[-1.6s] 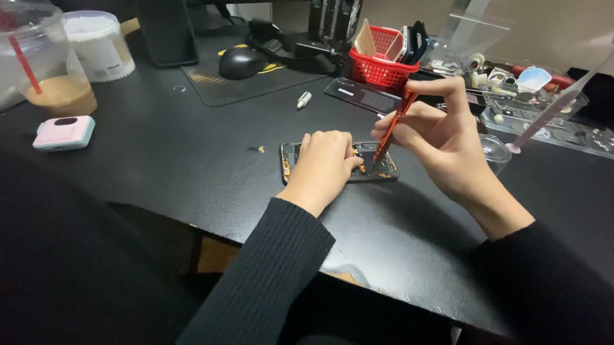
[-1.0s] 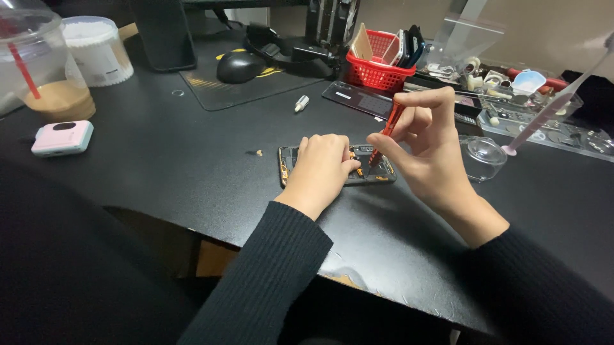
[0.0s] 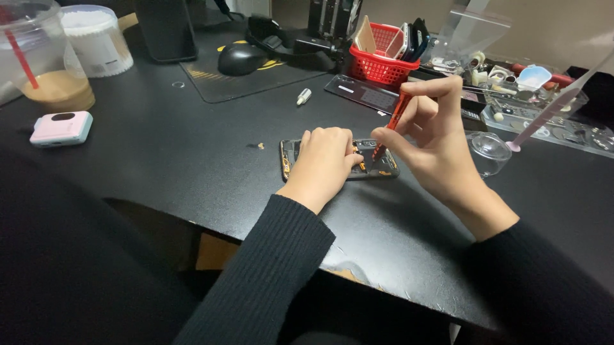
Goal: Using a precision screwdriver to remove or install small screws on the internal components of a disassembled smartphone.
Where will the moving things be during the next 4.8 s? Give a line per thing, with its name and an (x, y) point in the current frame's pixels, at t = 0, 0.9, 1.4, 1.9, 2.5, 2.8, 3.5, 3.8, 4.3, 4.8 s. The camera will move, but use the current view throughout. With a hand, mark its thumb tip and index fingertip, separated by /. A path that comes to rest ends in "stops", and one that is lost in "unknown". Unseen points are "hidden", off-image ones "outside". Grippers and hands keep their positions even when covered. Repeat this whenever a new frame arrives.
red precision screwdriver: (390, 127) (391, 124) (395, 124) (397, 125) (392, 129) (398, 126) (391, 124) (390, 125) (389, 126) (444, 91)
left hand: (361, 157)/(350, 163) (361, 157)/(349, 162) (361, 156)/(350, 162) (360, 157)/(347, 163) (359, 159)/(347, 162) (360, 158)/(348, 163) (359, 157)/(349, 162) (359, 156)/(348, 161) (360, 157)/(348, 161) (378, 132)/(361, 136)
right hand: (376, 134)/(406, 93) (380, 128)/(405, 95) (388, 127)/(413, 95) (390, 132)/(416, 94) (391, 129)/(408, 97) (386, 127)/(418, 95) (396, 126)/(408, 95) (393, 126)/(407, 94) (387, 127)/(405, 94) (446, 80)/(487, 58)

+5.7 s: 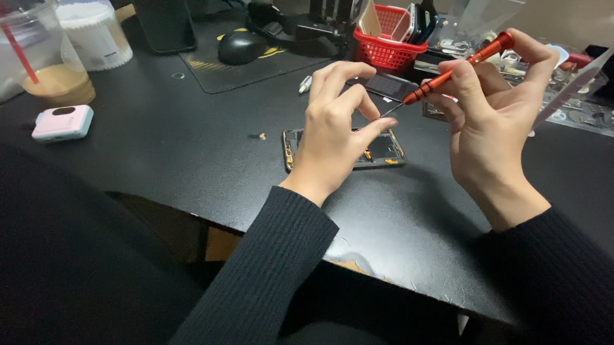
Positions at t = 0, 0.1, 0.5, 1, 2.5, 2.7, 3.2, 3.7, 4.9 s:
red precision screwdriver: (449, 75) (448, 75) (447, 76) (443, 78) (468, 75) (452, 95) (437, 107) (430, 110) (424, 110)
left hand: (393, 121)/(371, 120) (392, 120)/(370, 120) (391, 118)/(370, 121) (384, 121)/(365, 124) (369, 104)/(355, 116) (385, 135)/(366, 150) (375, 135)/(366, 149) stops
right hand: (457, 62)/(504, 44) (458, 61)/(501, 44) (455, 63)/(504, 46) (442, 71)/(502, 53) (465, 68)/(516, 50) (450, 84)/(489, 52) (432, 99)/(465, 67) (425, 104)/(452, 73) (427, 107)/(442, 72)

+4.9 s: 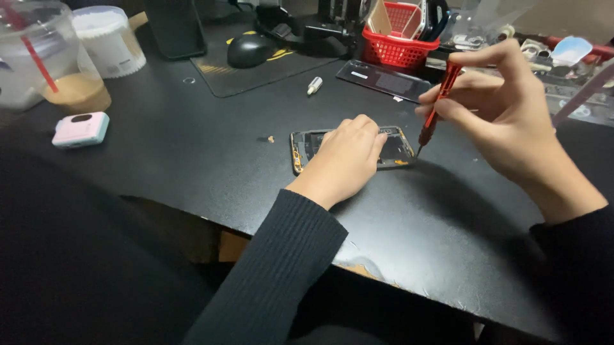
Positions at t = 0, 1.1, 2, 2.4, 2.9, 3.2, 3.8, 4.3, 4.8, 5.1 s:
right hand: (440, 103)/(456, 67) (427, 108)/(467, 69) (422, 113)/(456, 71) (420, 119)/(458, 75) (443, 108)/(463, 72) (430, 110)/(469, 72) (443, 101)/(456, 69) (434, 110)/(466, 70) (447, 110)/(471, 72) (443, 114)/(467, 71)

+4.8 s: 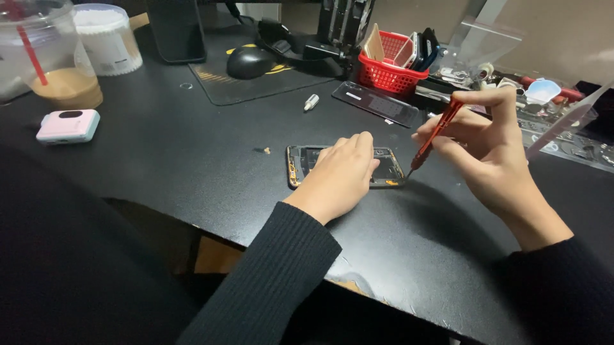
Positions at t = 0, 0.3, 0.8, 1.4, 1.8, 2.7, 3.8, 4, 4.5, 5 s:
right hand: (437, 138)/(460, 106) (433, 141)/(456, 105) (423, 141)/(464, 107) (434, 142)/(460, 103) (425, 141)/(468, 106) (421, 140)/(453, 104) (434, 140)/(454, 106) (431, 140)/(458, 104) (418, 133)/(460, 107) (437, 139)/(459, 107)

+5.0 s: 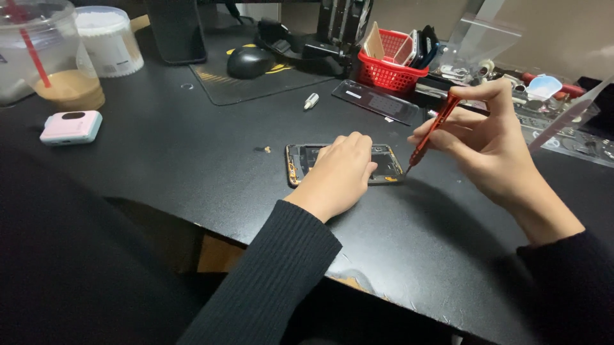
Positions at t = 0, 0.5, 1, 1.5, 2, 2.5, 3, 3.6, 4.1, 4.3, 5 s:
red precision screwdriver: (432, 133) (433, 134) (431, 130) (426, 136) (460, 123) (468, 117) (471, 116) (471, 111) (463, 111) stops
left hand: (373, 165)/(366, 163) (373, 165)/(365, 164) (373, 165)/(365, 164) (372, 165)/(365, 163) (379, 159)/(367, 162) (387, 149)/(382, 149) (381, 130)/(387, 130) (388, 121)/(381, 105) (388, 123)/(383, 102) (388, 122)/(380, 102) (390, 121)/(377, 97)
right hand: (436, 135)/(457, 103) (420, 135)/(458, 101) (433, 132)/(455, 99) (416, 137)/(447, 104) (456, 112)/(501, 92) (469, 105)/(515, 93) (472, 100)/(521, 89) (482, 94)/(525, 106) (474, 97)/(514, 111) stops

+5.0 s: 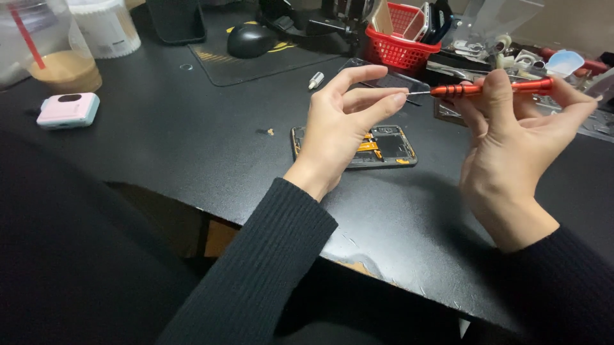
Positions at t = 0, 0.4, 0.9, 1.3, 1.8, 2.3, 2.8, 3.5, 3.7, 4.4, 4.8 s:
red precision screwdriver: (485, 89) (486, 89) (496, 86) (488, 86) (464, 95) (455, 102) (450, 105) (441, 105) (443, 104) (432, 103) (447, 106)
tiny metal screw: (409, 94) (411, 93) (409, 98) (408, 121) (418, 140) (413, 147) (413, 147) hidden hidden hidden hidden
left hand: (402, 99)/(389, 74) (404, 100)/(396, 63) (404, 99)/(393, 69) (398, 126)/(403, 94) (413, 142)/(422, 106) (395, 140)/(421, 113) (396, 139)/(421, 114) (409, 168)/(381, 114) (408, 174)/(386, 138) (407, 168)/(384, 141) (406, 168)/(385, 139)
right hand: (498, 70)/(543, 85) (504, 71)/(542, 88) (505, 65)/(567, 74) (481, 70)/(552, 58) (451, 89)/(508, 63) (446, 96)/(495, 68) (440, 101)/(485, 73) (444, 99)/(468, 72) (437, 98)/(471, 69) (437, 103)/(446, 69) (438, 101)/(478, 68)

